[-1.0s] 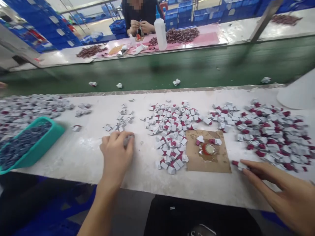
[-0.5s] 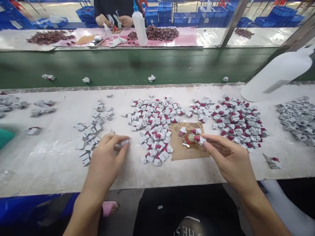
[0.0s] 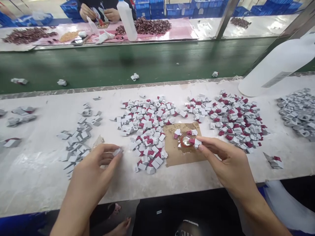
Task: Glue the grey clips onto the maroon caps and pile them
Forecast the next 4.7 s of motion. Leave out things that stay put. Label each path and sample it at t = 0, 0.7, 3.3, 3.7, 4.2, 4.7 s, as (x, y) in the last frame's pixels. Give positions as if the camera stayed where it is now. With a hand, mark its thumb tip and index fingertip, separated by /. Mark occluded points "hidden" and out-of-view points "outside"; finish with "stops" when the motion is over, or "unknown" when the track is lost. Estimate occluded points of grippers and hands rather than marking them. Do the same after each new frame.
maroon cap with grey end: (194, 142) (204, 138) (149, 72) stops
small grey clip: (117, 152) (180, 134) (145, 72) stops
maroon cap with grey end: (215, 74) (215, 74) hidden (194, 141) (194, 142) (204, 136)
small grey clip: hidden hidden (100, 130) (123, 158) (121, 159) (187, 137)
left hand: (122, 153)/(118, 150) (185, 137)/(182, 134) (110, 125)/(110, 126) (123, 155)/(122, 157) (123, 162)/(120, 160) (192, 138)/(192, 134)
right hand: (199, 145)/(194, 138) (206, 140)/(205, 133) unknown

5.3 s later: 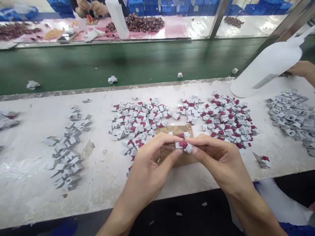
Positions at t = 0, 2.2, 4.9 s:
maroon cap with grey end: (186, 146) (88, 79) (88, 79)
small grey clip: (179, 146) (83, 80) (83, 80)
maroon cap with grey end: (180, 75) hidden (159, 73)
maroon cap with grey end: hidden (201, 73) (198, 121)
left hand: (182, 147)/(187, 143) (101, 146)/(100, 147) (157, 83)/(157, 79)

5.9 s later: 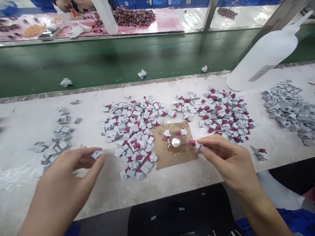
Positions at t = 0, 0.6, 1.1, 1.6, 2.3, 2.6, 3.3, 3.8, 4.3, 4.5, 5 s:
maroon cap with grey end: (195, 145) (182, 144) (191, 139) (187, 140) (156, 71) (162, 73) (136, 71) stops
small grey clip: (97, 155) (102, 156) (175, 143) (180, 140) (152, 70) (147, 70) (124, 74) stops
maroon cap with grey end: (205, 68) (205, 68) (205, 68) (205, 68) (168, 70) (185, 88) (206, 155) (186, 143) (179, 146) (186, 145) (187, 144)
small grey clip: hidden hidden hidden hidden hidden hidden (27, 150) (104, 155) (119, 152) (128, 150) (176, 145)
left hand: (101, 156)/(98, 153) (112, 158)/(104, 154) (189, 141)/(187, 136) (188, 142)/(191, 138) (159, 75)/(157, 72) (164, 73)/(160, 70) (49, 138)/(47, 142) (110, 156)/(111, 154) unknown
right hand: (198, 146)/(195, 142) (188, 147)/(183, 144) (196, 138)/(193, 130) (190, 141)/(185, 134) (159, 68)/(161, 66) (182, 89)/(181, 91) (212, 161)/(211, 153) (193, 143)/(187, 139) (188, 146)/(182, 142) (193, 143)/(188, 138) (194, 141)/(190, 134)

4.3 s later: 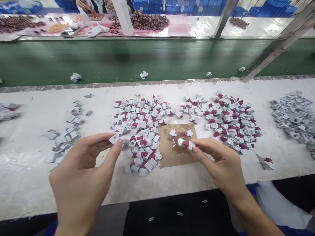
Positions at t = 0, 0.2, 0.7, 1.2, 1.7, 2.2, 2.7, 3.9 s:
maroon cap with grey end: (188, 144) (196, 143) (198, 141) (185, 117) (177, 72) (156, 65) stops
small grey clip: (133, 143) (145, 141) (190, 140) (180, 116) (175, 72) (152, 66) stops
maroon cap with grey end: (209, 75) (209, 75) (209, 75) (209, 75) (188, 65) (192, 95) (200, 144) (191, 143)
small grey clip: hidden hidden hidden hidden hidden hidden (61, 139) (92, 142)
right hand: (194, 147)/(189, 142) (200, 144)/(196, 138) (202, 141)/(199, 134) (188, 114)/(181, 108) (180, 71)/(181, 69) unknown

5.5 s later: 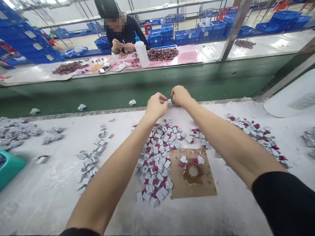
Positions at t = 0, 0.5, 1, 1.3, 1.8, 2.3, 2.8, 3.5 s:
maroon cap with grey end: (169, 101) (168, 104) (168, 108) (168, 108) (168, 108) (168, 108) (168, 108) hidden
small grey clip: (166, 102) (166, 106) (166, 109) (166, 109) (166, 109) (166, 109) (166, 109) hidden
maroon cap with grey end: hidden hidden (231, 175) (210, 169) (202, 171) (213, 169) (208, 170) (183, 111)
small grey clip: hidden hidden hidden (116, 148) (127, 172) (166, 173) (199, 173) (180, 112)
left hand: (167, 105)/(168, 101) (185, 99)/(181, 95) (111, 137)/(113, 135) (119, 146)/(121, 147) (131, 175)/(126, 169) (171, 178)/(167, 171) (204, 176)/(206, 172) (185, 117)/(184, 115)

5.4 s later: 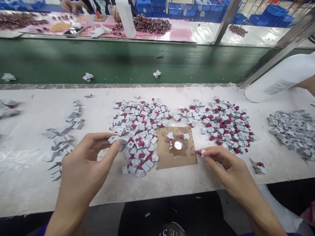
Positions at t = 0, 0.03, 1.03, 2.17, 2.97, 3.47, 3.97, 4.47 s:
maroon cap with grey end: (201, 153) (202, 153) (200, 139) (185, 75) (155, 73) stops
small grey clip: hidden hidden (184, 138) (183, 76) (153, 75) stops
maroon cap with grey end: hidden hidden hidden hidden hidden (205, 151) (188, 147) (188, 148)
small grey clip: hidden hidden hidden hidden (75, 126) (95, 132) (111, 144) (112, 144)
right hand: (205, 155)/(203, 156) (205, 154)/(203, 155) (201, 141)/(198, 133) (211, 106)/(210, 102) unknown

